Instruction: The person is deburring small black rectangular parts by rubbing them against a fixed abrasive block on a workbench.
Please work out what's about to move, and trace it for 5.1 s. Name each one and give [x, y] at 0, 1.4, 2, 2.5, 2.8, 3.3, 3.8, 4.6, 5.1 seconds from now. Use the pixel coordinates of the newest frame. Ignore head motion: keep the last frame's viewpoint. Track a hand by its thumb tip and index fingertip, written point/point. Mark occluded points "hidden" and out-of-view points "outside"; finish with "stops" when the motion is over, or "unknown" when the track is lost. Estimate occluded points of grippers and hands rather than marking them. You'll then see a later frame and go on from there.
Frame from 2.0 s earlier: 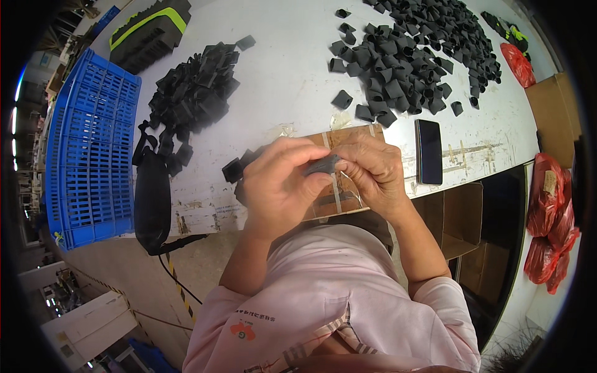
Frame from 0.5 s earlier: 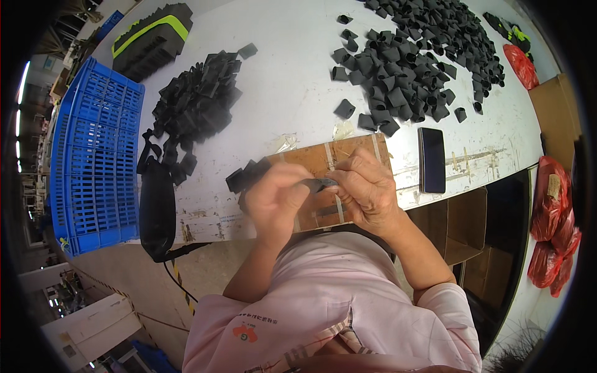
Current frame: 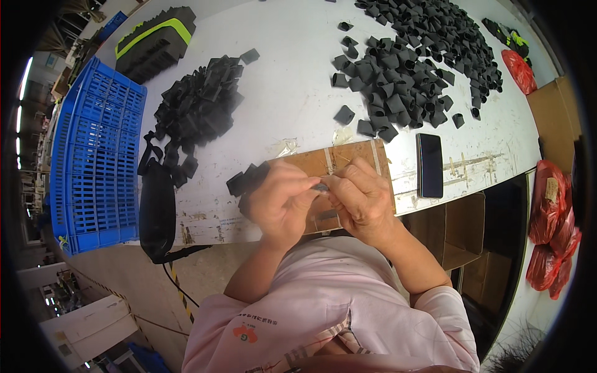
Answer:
small black rectangular part: [320, 187] [343, 183] hidden hidden hidden hidden hidden hidden hidden
small black rectangular part: [236, 185] [236, 185] [243, 183] [309, 211] [333, 220] [320, 200] stops
left hand: [324, 187]/[317, 181] [330, 204]/[329, 204] [235, 185]/[227, 177] [302, 221]/[304, 205] [312, 213]/[320, 212] [327, 216]/[328, 212] [310, 211]/[310, 188] [316, 208]/[309, 199] [310, 206]/[305, 191]
right hand: [326, 191]/[327, 182] [356, 196]/[356, 191] [353, 191]/[351, 191] [325, 205]/[325, 201] [343, 209]/[340, 202] [326, 218]/[331, 202] [330, 201]/[328, 199] [332, 198]/[336, 185] [336, 197]/[334, 210]

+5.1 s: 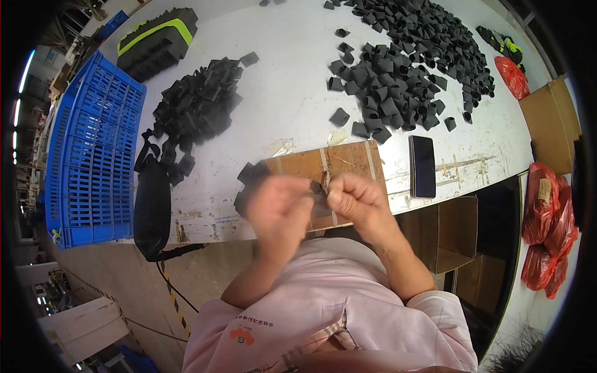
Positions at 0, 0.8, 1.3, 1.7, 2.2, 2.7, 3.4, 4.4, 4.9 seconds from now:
small black rectangular part: [318, 190] [334, 181] [312, 180] [328, 172] [325, 176] [320, 177] [329, 176] [317, 174] hidden
left hand: [307, 202]/[302, 186] [323, 180]/[325, 170] [279, 176]/[285, 174] [316, 173]/[313, 167] [319, 180]/[313, 176] [311, 180]/[307, 175] [313, 174]/[317, 167] [314, 178]/[314, 182] [257, 172]/[255, 166]
right hand: [333, 191]/[331, 204] [326, 199]/[341, 165] [331, 184]/[332, 173] [327, 185]/[333, 170] [332, 181]/[331, 169] [327, 181]/[328, 171] [322, 184]/[331, 177] [333, 176]/[335, 171] [324, 209]/[328, 213]

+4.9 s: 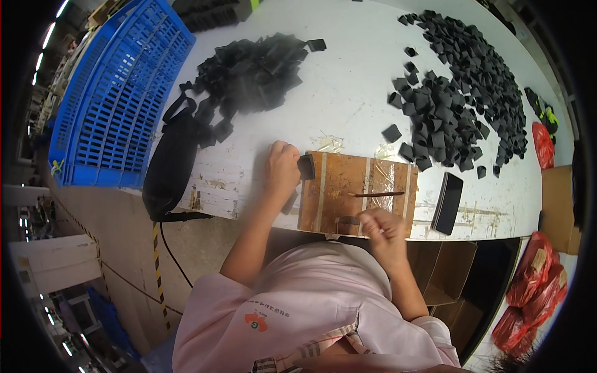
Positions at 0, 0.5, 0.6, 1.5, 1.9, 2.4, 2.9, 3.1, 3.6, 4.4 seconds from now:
small black rectangular part: [306, 167] [357, 202] [367, 201] [370, 197] [367, 210] [380, 201] [394, 201] [382, 193] stops
left hand: [296, 159]/[296, 153] [337, 188]/[334, 185] [342, 201]/[337, 192] [362, 205]/[363, 199] [361, 204]/[361, 193] [363, 193]/[369, 181] [375, 190]/[379, 185] [351, 183]/[360, 175] [366, 192]/[367, 184] [371, 183]/[371, 177]
right hand: [362, 218]/[361, 222] [352, 218]/[364, 217] [363, 214]/[374, 217] [373, 211]/[375, 200] [380, 210]/[377, 212] [391, 185]/[385, 202] [371, 213]/[391, 187] [375, 213]/[390, 191] [379, 202]/[390, 190] [377, 205]/[387, 192]

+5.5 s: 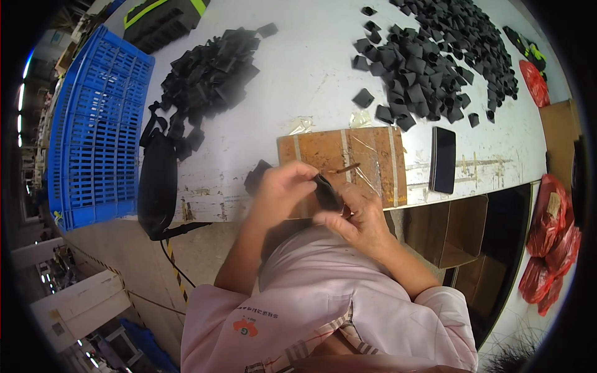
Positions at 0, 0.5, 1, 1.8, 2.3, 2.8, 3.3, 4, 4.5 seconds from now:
small black rectangular part: [326, 193] [338, 187] [342, 174] [344, 168] [344, 165] [366, 172] [342, 167] [351, 168] hidden
left hand: [310, 184]/[314, 180] [329, 181]/[329, 180] [338, 181]/[336, 180] [323, 168]/[330, 150] [322, 161]/[331, 141] [341, 163]/[349, 155] [315, 165]/[318, 159] [331, 163]/[331, 157] [272, 178]/[259, 166]
right hand: [319, 217]/[330, 195] [342, 203]/[349, 191] [353, 184]/[354, 175] [358, 144]/[356, 166] [355, 145]/[357, 162] [355, 188]/[371, 153] [354, 174]/[358, 160] [361, 182]/[372, 172] [432, 86]/[413, 85]

